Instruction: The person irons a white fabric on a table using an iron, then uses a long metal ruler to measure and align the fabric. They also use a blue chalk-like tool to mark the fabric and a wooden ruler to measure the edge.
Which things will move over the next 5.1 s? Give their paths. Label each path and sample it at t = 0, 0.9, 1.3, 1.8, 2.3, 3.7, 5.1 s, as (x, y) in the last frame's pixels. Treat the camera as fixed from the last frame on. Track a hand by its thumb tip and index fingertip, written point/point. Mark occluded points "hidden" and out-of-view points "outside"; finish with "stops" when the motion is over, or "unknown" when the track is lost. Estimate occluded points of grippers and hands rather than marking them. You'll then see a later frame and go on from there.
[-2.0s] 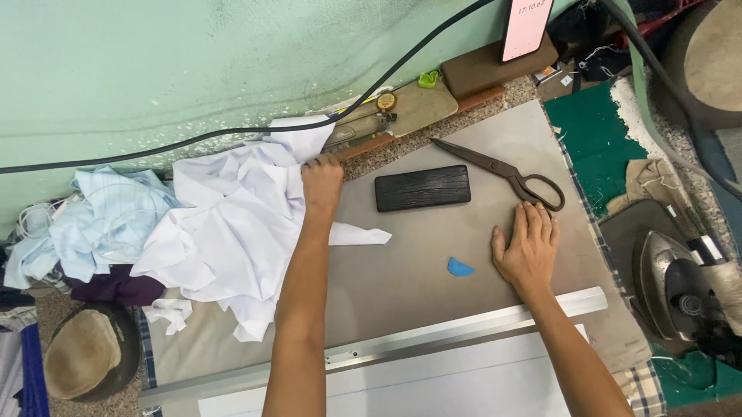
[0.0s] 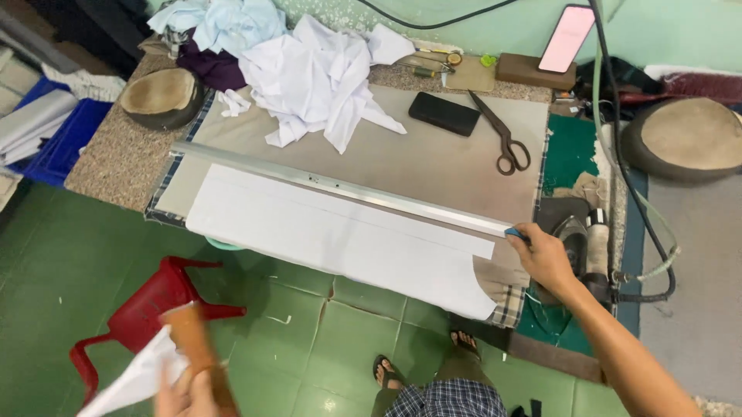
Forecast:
wooden ruler: (202, 357) (427, 341) (425, 282) (415, 310) (442, 323) (446, 335) (459, 339)
blue tailor's chalk: (514, 233) (509, 216) (644, 230) (606, 234) (621, 194) (607, 203) (499, 241)
long metal ruler: (342, 188) (363, 169) stops
white fabric scrap: (139, 375) (171, 364) stops
left hand: (231, 363)/(213, 349) (432, 347)/(413, 337) (420, 311)/(411, 292) (420, 338)/(405, 323) (449, 348)/(433, 330) (457, 326)/(445, 307) (472, 321)/(458, 303)
right hand: (511, 239)/(515, 230) (513, 222)/(512, 216) (642, 229)/(641, 231) (611, 234)/(606, 236) (622, 195)/(621, 195) (609, 199)/(606, 198) (506, 245)/(502, 240)

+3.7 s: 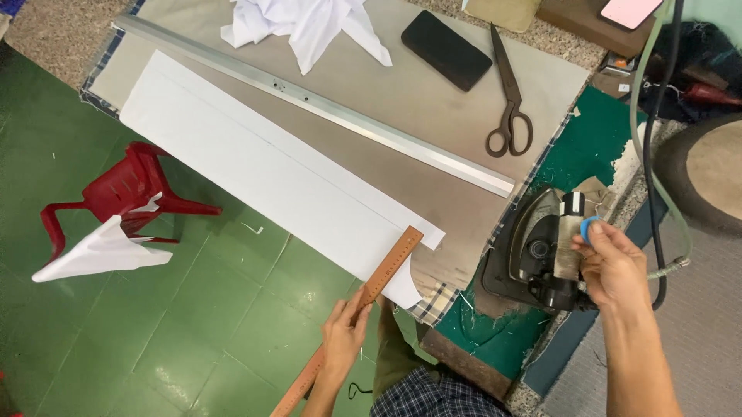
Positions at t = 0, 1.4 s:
wooden ruler: (351, 315) (367, 321)
blue tailor's chalk: (589, 229) (445, 234)
left hand: (367, 309)/(362, 286) (388, 306)/(381, 284)
right hand: (593, 226)/(591, 222) (450, 241)/(449, 233)

